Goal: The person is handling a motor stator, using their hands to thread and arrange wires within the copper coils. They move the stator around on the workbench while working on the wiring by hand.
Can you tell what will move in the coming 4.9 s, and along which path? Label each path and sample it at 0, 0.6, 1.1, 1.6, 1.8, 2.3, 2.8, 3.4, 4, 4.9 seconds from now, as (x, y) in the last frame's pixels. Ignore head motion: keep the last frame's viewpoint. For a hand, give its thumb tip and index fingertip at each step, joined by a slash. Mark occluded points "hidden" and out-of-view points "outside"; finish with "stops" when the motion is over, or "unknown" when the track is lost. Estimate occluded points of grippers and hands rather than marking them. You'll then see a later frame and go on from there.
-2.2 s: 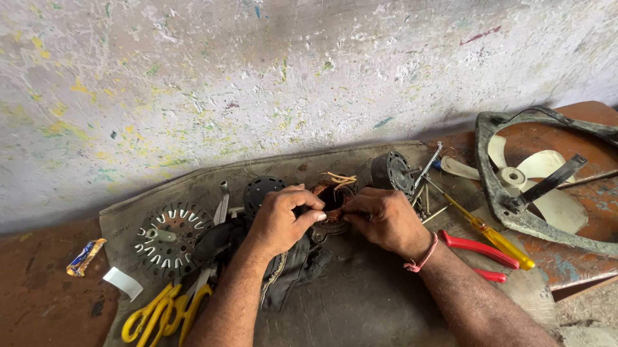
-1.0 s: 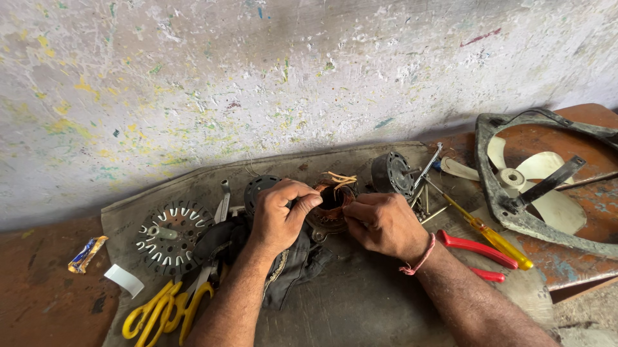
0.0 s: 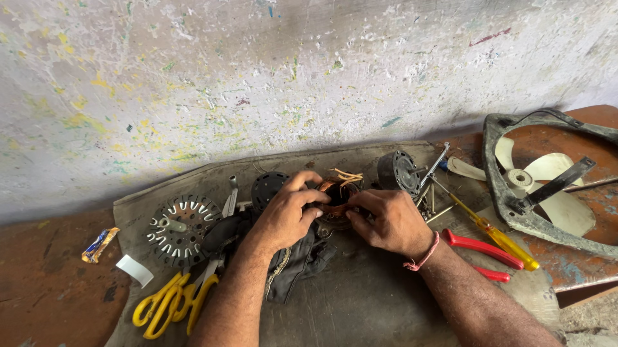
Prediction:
left hand: (322, 213)/(326, 202) (322, 206)/(326, 203) (324, 206)/(327, 201) (323, 214)/(329, 199) (327, 213)/(326, 206) (309, 221)/(307, 221) (310, 233)/(309, 233) (318, 229)/(317, 226) (307, 205)/(307, 202) (333, 248)/(305, 170)
right hand: (350, 216)/(351, 206) (348, 228)/(351, 198) (349, 226)/(350, 201) (349, 226)/(350, 202) (348, 226)/(351, 203) (348, 227)/(351, 201) (346, 228)/(350, 202) (353, 233)/(347, 195) (359, 232)/(351, 204) (362, 235)/(352, 205)

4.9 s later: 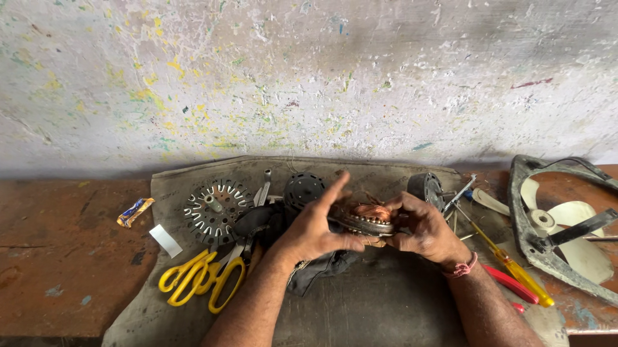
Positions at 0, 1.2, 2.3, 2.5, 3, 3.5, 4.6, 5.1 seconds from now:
left hand: (362, 249)/(345, 173) (365, 244)/(357, 198) (356, 213)/(356, 214) (355, 211)/(355, 213) (350, 206)/(356, 202) (345, 205)/(348, 186) (371, 247)/(348, 177) (373, 253)/(351, 178)
right hand: (389, 243)/(383, 213) (401, 241)/(383, 211) (400, 245)/(382, 214) (399, 244)/(382, 215) (396, 239)/(383, 214) (381, 241)/(383, 221) (392, 223)/(383, 211) (381, 228)/(376, 216)

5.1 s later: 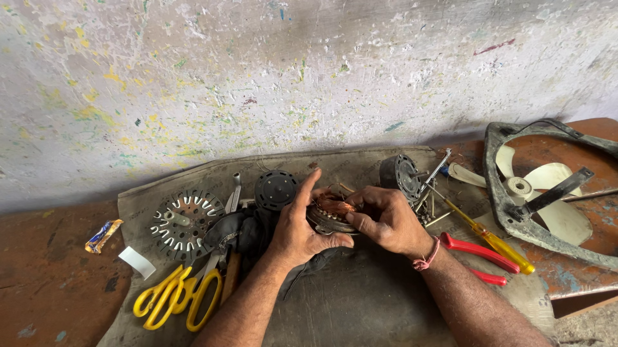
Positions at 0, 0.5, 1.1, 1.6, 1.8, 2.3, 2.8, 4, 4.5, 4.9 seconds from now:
right hand: (354, 219)/(348, 208) (345, 217)/(348, 211) (344, 207)/(347, 211) (363, 217)/(347, 210) (356, 222)/(343, 211) (354, 220)/(346, 210) (354, 203)/(349, 212) (360, 214)/(347, 211) (354, 224)/(346, 214) (349, 215)/(349, 214)

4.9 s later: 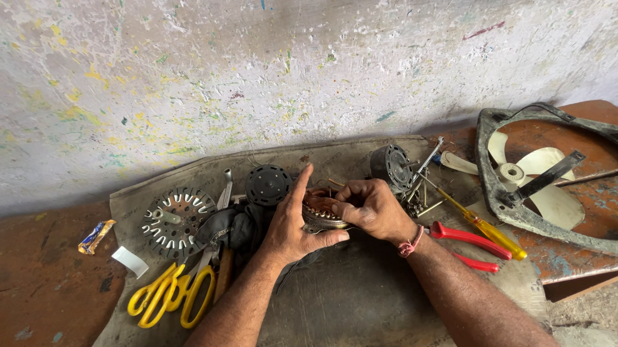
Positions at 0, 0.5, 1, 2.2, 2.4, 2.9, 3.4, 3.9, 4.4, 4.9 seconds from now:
right hand: (339, 209)/(338, 207) (336, 216)/(339, 209) (339, 212)/(333, 210) (348, 217)/(345, 210) (346, 214)/(346, 210) (342, 183)/(339, 203) (352, 211)/(336, 202) (345, 213)/(339, 207) (344, 185)/(340, 200) (373, 180)/(363, 177)

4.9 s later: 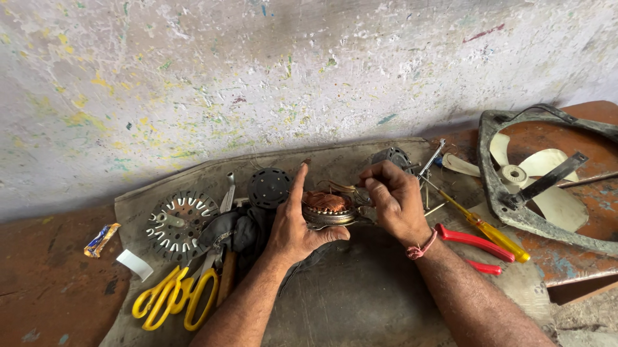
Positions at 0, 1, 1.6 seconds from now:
right hand: (374, 182)/(364, 179) (345, 208)/(347, 198) (343, 215)/(351, 205)

